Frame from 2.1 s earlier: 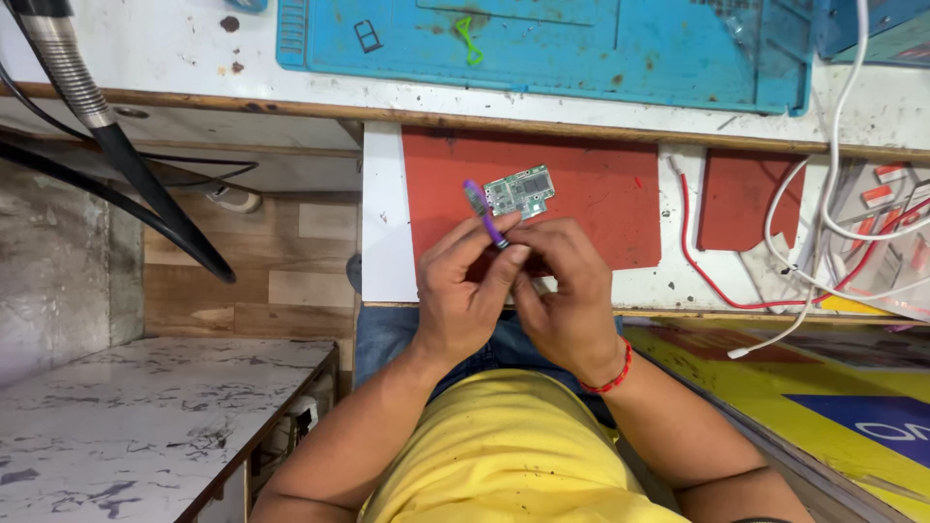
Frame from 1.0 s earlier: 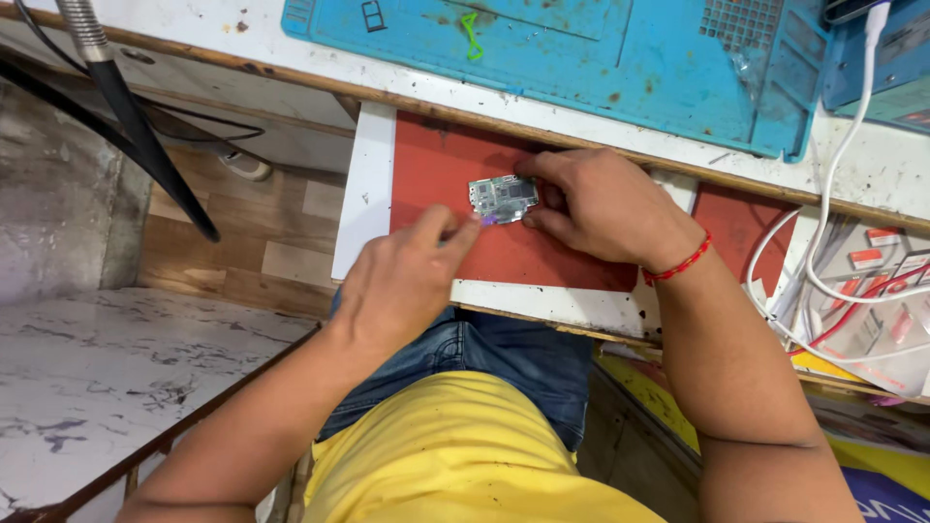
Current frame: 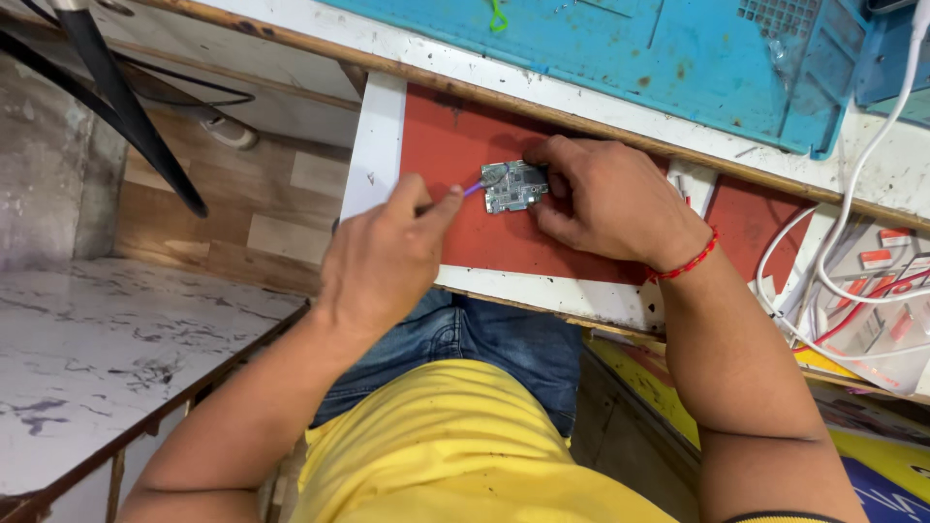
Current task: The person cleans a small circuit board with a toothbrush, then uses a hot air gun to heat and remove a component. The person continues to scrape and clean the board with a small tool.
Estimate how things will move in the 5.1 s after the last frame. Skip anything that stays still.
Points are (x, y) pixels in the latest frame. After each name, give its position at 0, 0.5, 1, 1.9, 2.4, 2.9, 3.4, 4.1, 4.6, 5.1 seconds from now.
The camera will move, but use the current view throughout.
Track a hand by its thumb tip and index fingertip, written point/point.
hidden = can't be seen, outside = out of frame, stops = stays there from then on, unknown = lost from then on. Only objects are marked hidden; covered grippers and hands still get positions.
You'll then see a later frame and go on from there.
purple toothbrush: (471, 189) (479, 206) (488, 219) (483, 206) (482, 217) (470, 216) (457, 194) (475, 218) (448, 204) (454, 204)
small green circuit board: (514, 186) (513, 187) (507, 189) (503, 187) (507, 186) (507, 192) (507, 188) (503, 206) stops
left hand: (441, 226)/(461, 202) (443, 244)/(468, 215) (450, 238)/(476, 215) (451, 235)/(470, 214) (453, 235)/(468, 217) (441, 221)/(454, 205) (427, 216)/(437, 199) (439, 235)/(456, 218) (422, 233)/(432, 216) (430, 235)/(441, 218)
right hand: (540, 211)/(531, 159) (539, 209)/(531, 159) (530, 210)/(513, 155) (543, 206)/(521, 161) (541, 203)/(524, 158) (541, 207)/(521, 160) (544, 205)/(526, 158) (526, 230)/(515, 178) (521, 232)/(513, 182) (516, 241)/(519, 191)

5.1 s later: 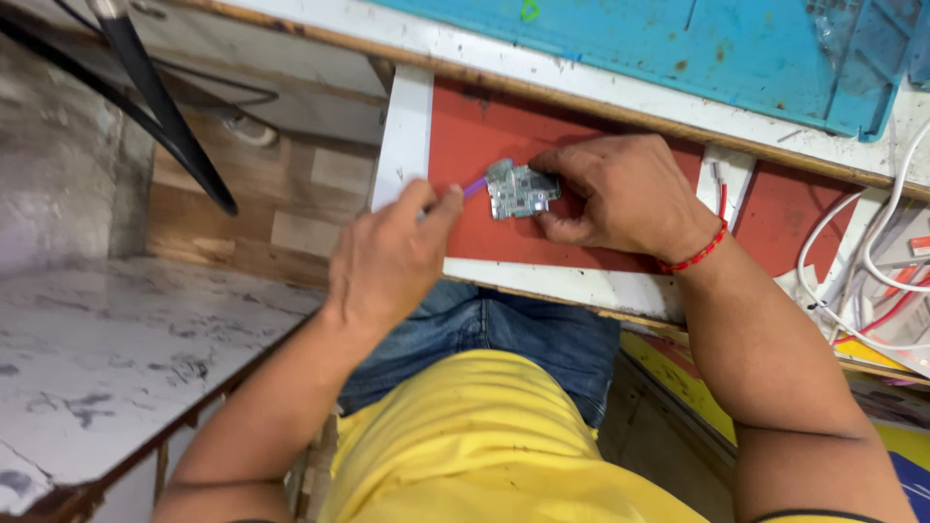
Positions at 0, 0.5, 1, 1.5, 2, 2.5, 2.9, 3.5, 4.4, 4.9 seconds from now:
purple toothbrush: (471, 189) (492, 222) (487, 223) (485, 215) (467, 186) (466, 183) (465, 204) (482, 229) (485, 228) (480, 220)
left hand: (447, 221)/(457, 203) (454, 247)/(473, 225) (452, 236)/(474, 212) (447, 233)/(471, 212) (442, 216)/(452, 201) (441, 215)/(452, 199) (428, 230)/(447, 210) (448, 246)/(468, 225) (450, 243)/(469, 224) (447, 236)/(464, 217)

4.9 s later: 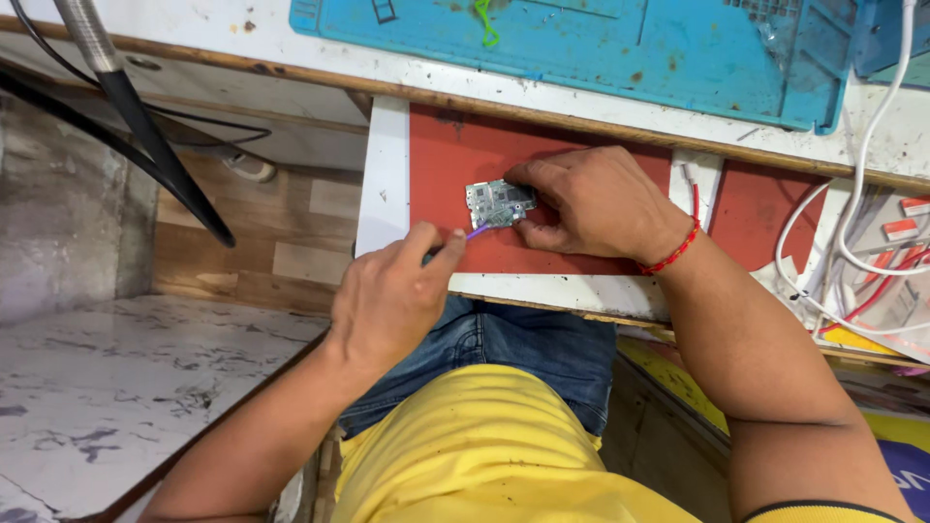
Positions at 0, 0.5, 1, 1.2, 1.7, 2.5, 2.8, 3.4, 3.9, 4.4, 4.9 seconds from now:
purple toothbrush: (474, 232) (469, 225) (472, 226) (474, 235) (471, 229) (454, 205) (463, 216) (474, 222) (481, 216) (485, 201) (499, 196)
left hand: (443, 249)/(459, 231) (436, 246)/(453, 222) (436, 246)/(454, 227) (440, 257)/(457, 233) (435, 250)/(452, 229) (431, 240)/(441, 215) (430, 244)/(449, 218) (441, 247)/(458, 224) (452, 242)/(467, 222) (455, 227)/(473, 207) (459, 222)/(480, 198)
right hand: (524, 230)/(517, 184) (531, 221)/(517, 178) (525, 223)/(516, 179) (529, 225)/(515, 182) (524, 223)/(511, 178) (528, 226)/(519, 180) (525, 229)/(520, 182) (524, 223)/(515, 177) (520, 224)/(518, 167) (525, 226)/(524, 168) (529, 225)/(526, 166)

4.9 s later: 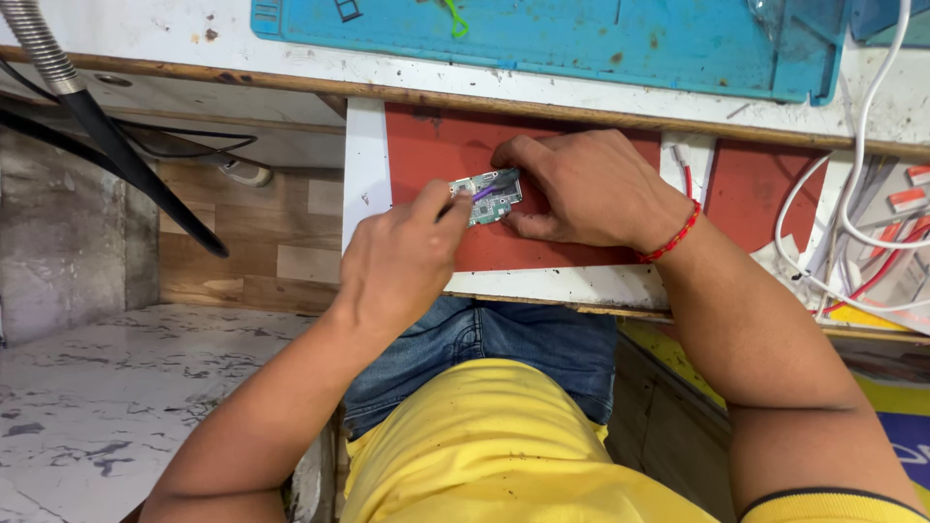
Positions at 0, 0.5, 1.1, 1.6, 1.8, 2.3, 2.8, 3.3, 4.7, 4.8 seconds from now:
purple toothbrush: (481, 193) (482, 206) (459, 231) (431, 217) (442, 232) (436, 211) (430, 201) (443, 214) (471, 228) (437, 229)
left hand: (443, 223)/(462, 197) (442, 241)/(461, 207) (420, 261)/(435, 233) (400, 250)/(415, 226) (412, 252)/(422, 229) (403, 241)/(419, 219) (410, 234)/(420, 216) (414, 246)/(427, 222) (435, 262)/(455, 229) (407, 254)/(420, 229)
right hand: (515, 219)/(506, 160) (508, 216)/(506, 163) (509, 220)/(503, 174) (511, 220)/(502, 169) (511, 220)/(500, 170) (515, 221)/(502, 176) (515, 220)/(504, 175) (513, 221)/(502, 175) (502, 224)/(489, 147) (504, 228)/(493, 167)

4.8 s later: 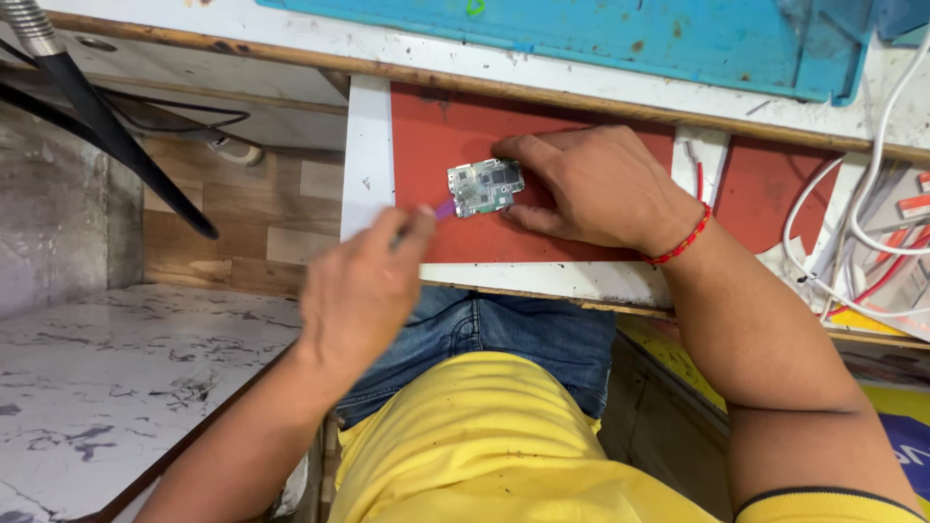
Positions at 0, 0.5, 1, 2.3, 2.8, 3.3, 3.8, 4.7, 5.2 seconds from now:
purple toothbrush: (443, 209) (442, 192) (438, 185) (444, 190) (454, 199) (457, 205) (464, 213) (454, 220) (509, 241)
left hand: (410, 232)/(425, 207) (412, 224)/(425, 202) (409, 218)/(422, 194) (407, 221)/(422, 194) (414, 228)/(434, 206) (418, 233)/(437, 206) (424, 237)/(444, 213) (431, 216)/(467, 211) (473, 221)/(447, 164)
right hand: (513, 214)/(506, 149) (513, 209)/(509, 154) (516, 210)/(511, 156) (523, 210)/(512, 156) (523, 214)/(512, 158) (523, 207)/(510, 154) (516, 207)/(504, 153) (464, 256)/(463, 235) (535, 240)/(493, 235)

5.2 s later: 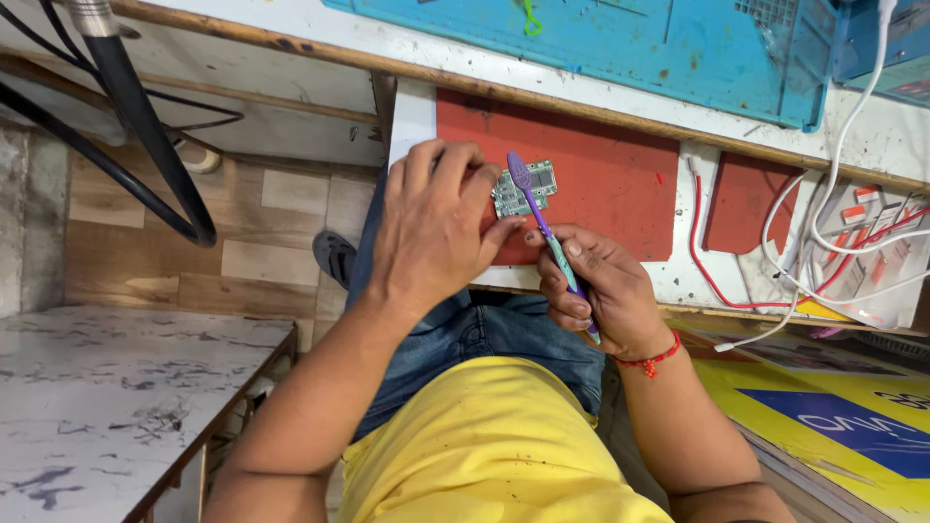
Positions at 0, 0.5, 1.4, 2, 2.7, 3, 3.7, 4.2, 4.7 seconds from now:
purple toothbrush: (552, 244) (547, 161) (562, 171) (560, 167) (548, 196) (555, 176) stops
left hand: (520, 226)/(496, 173) (511, 214)/(481, 178) (517, 224)/(484, 185) (523, 223)/(493, 183) (519, 221)/(491, 180) (517, 228)/(486, 186) (512, 227)/(485, 185) (504, 231)/(482, 185) (510, 221)/(488, 178)
right hand: (578, 242)/(535, 239) (583, 239)/(557, 173) (593, 252)/(568, 189) (603, 239)/(575, 182) (600, 253)/(561, 193) (596, 242)/(569, 184) (593, 227)/(565, 172) (591, 234)/(561, 182) (590, 229)/(567, 183)

